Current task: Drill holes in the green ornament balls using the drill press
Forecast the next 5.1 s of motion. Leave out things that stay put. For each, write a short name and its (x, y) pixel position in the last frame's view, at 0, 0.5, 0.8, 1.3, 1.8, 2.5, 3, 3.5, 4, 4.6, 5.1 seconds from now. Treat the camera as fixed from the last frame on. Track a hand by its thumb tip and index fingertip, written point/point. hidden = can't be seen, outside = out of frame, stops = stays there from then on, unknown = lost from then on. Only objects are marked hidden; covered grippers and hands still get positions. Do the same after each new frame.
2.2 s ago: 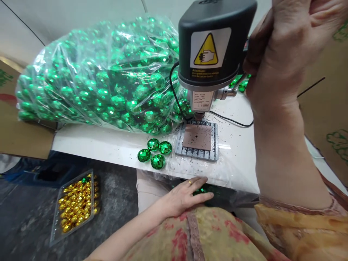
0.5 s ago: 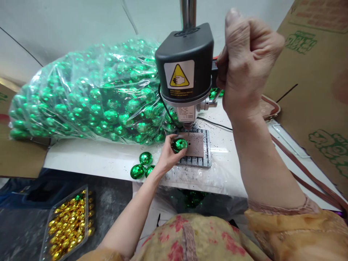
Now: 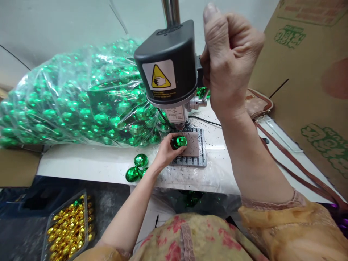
drill press lever with red knob: (217, 54) (217, 54) (218, 53) (216, 111) (215, 121) (214, 128) (215, 110) (216, 86) (216, 87) (221, 84) (221, 82)
green faceted ornament ball: (179, 142) (183, 141) (183, 141) (184, 141) (184, 142) (183, 141) (183, 141) (197, 199) hidden hidden hidden
green faceted ornament ball: (146, 173) (146, 173) (146, 173) (146, 173) (146, 173) (146, 173) (146, 173) (146, 173) (148, 176) (175, 142) (181, 141)
left hand: (185, 146)/(180, 136) (189, 144)/(182, 133) (190, 144)/(182, 134) (190, 145)/(182, 134) (190, 145)/(183, 135) (190, 145)/(183, 135) (189, 144)/(182, 134) (200, 213)/(205, 203) (153, 179)/(153, 169) (178, 143)/(173, 134) (187, 144)/(182, 133)
right hand: (201, 2)/(213, 57) (208, 3)/(213, 56) (205, 14)/(211, 60) (207, 88)/(209, 126) (206, 109)/(223, 134) (200, 128)/(219, 142) (205, 95)/(214, 125) (211, 53)/(215, 99) (212, 54)/(216, 98) (206, 54)/(214, 100) (208, 52)/(222, 98)

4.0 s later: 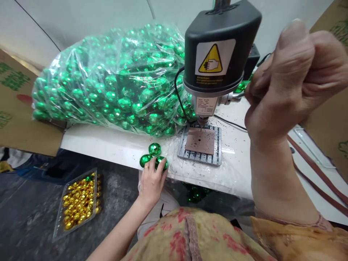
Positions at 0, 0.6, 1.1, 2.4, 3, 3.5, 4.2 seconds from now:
drill press lever with red knob: (280, 73) (287, 70) (289, 67) (263, 111) (252, 123) (268, 102) (276, 80)
green faceted ornament ball: (162, 164) (193, 135) (198, 135) (200, 135) (200, 136) (200, 136) (181, 188)
left hand: (165, 168)/(165, 159) (195, 137)/(189, 128) (202, 140)/(199, 128) (206, 140)/(199, 130) (206, 142)/(199, 130) (206, 140)/(198, 130) (188, 194)/(187, 187)
right hand: (292, 30)/(272, 87) (280, 31)/(270, 89) (285, 28)/(281, 87) (261, 100)/(265, 129) (244, 117)/(253, 138) (240, 105)/(245, 120) (290, 42)/(261, 97)

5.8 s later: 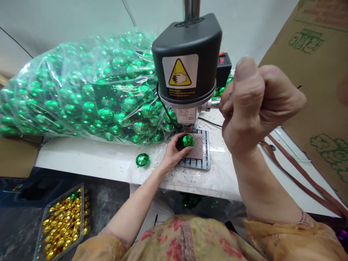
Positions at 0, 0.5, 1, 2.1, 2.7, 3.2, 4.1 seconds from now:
drill press lever with red knob: (250, 94) (243, 120) (237, 126) (233, 130) (249, 91) stops
green faceted ornament ball: (187, 141) (189, 141) (189, 142) (188, 142) (204, 209) hidden hidden
green faceted ornament ball: (142, 159) (142, 159) (142, 159) (142, 159) (142, 159) (142, 160) (184, 139)
left hand: (192, 147)/(187, 133) (194, 148)/(188, 134) (193, 149)/(188, 134) (194, 149)/(188, 135) (201, 218)/(214, 220) (148, 162)/(144, 154) (186, 144)/(180, 134)
right hand: (240, 61)/(237, 111) (237, 97)/(232, 132) (230, 114)/(241, 139) (224, 123)/(239, 146) (244, 58)/(242, 110) (247, 59)/(239, 109) (241, 57)/(240, 109)

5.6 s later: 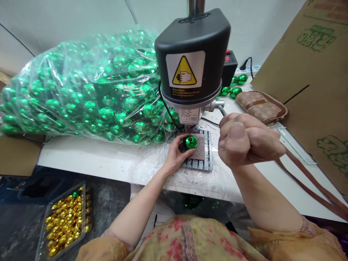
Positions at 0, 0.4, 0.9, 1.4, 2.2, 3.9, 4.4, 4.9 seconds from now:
drill press lever with red knob: (240, 133) (237, 137) (260, 90) (258, 89) (248, 69) (239, 68) stops
green faceted ornament ball: (191, 143) (190, 143) (187, 150) (194, 204) hidden hidden hidden hidden
left hand: (196, 149)/(189, 135) (196, 149)/(189, 136) (193, 152)/(183, 141) (198, 212)/(210, 212) (182, 177)/(190, 175) (178, 166)/(180, 161) (180, 168)/(183, 160) (183, 169)/(184, 159)
right hand: (230, 125)/(243, 148) (223, 134)/(239, 152) (252, 52)/(248, 109) (251, 52)/(248, 109) (251, 10)/(255, 70) unknown

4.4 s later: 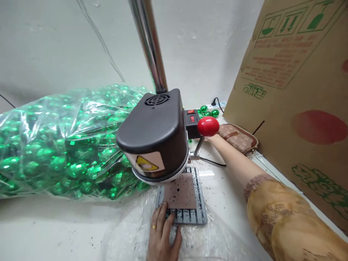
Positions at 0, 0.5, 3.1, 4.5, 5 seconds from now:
green faceted ornament ball: hidden hidden (144, 205) (120, 237) (121, 233)
green faceted ornament ball: hidden hidden (155, 235) (153, 232) (146, 230)
green faceted ornament ball: hidden hidden hidden (157, 200) (151, 196)
left hand: (173, 224)/(175, 213) (176, 226)/(175, 213) (149, 223)/(150, 208) (170, 227)/(168, 214) (146, 231)/(131, 217)

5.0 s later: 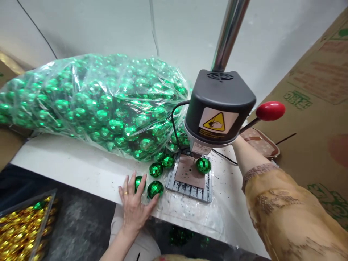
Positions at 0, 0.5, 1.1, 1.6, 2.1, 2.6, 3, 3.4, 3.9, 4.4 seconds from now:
green faceted ornament ball: (139, 184) (141, 174) (137, 180) (134, 178) (134, 180) (132, 184) (131, 189) stops
green faceted ornament ball: (156, 190) (153, 179) (143, 200) (145, 184) (146, 190) (144, 193) (145, 196) stops
green faceted ornament ball: (156, 170) (148, 164) (145, 176) stops
green faceted ornament ball: (203, 165) (203, 165) (203, 165) (203, 165) (203, 165) (204, 167) (207, 173) (194, 215) (185, 163) (188, 163)
green faceted ornament ball: hidden hidden (150, 187) (158, 173) (158, 177) (156, 181) (156, 181) (156, 181) hidden hidden
green faceted ornament ball: hidden hidden (155, 198) (157, 195) (159, 192) (160, 198) stops
left hand: (155, 191)/(147, 175) (157, 182)/(152, 166) (134, 180)/(135, 165) (131, 180)/(130, 167) (143, 187)/(139, 171) (145, 192)/(138, 176) (150, 199)/(145, 185) (194, 226)/(196, 198) (187, 166)/(186, 154) (192, 167)/(191, 156)

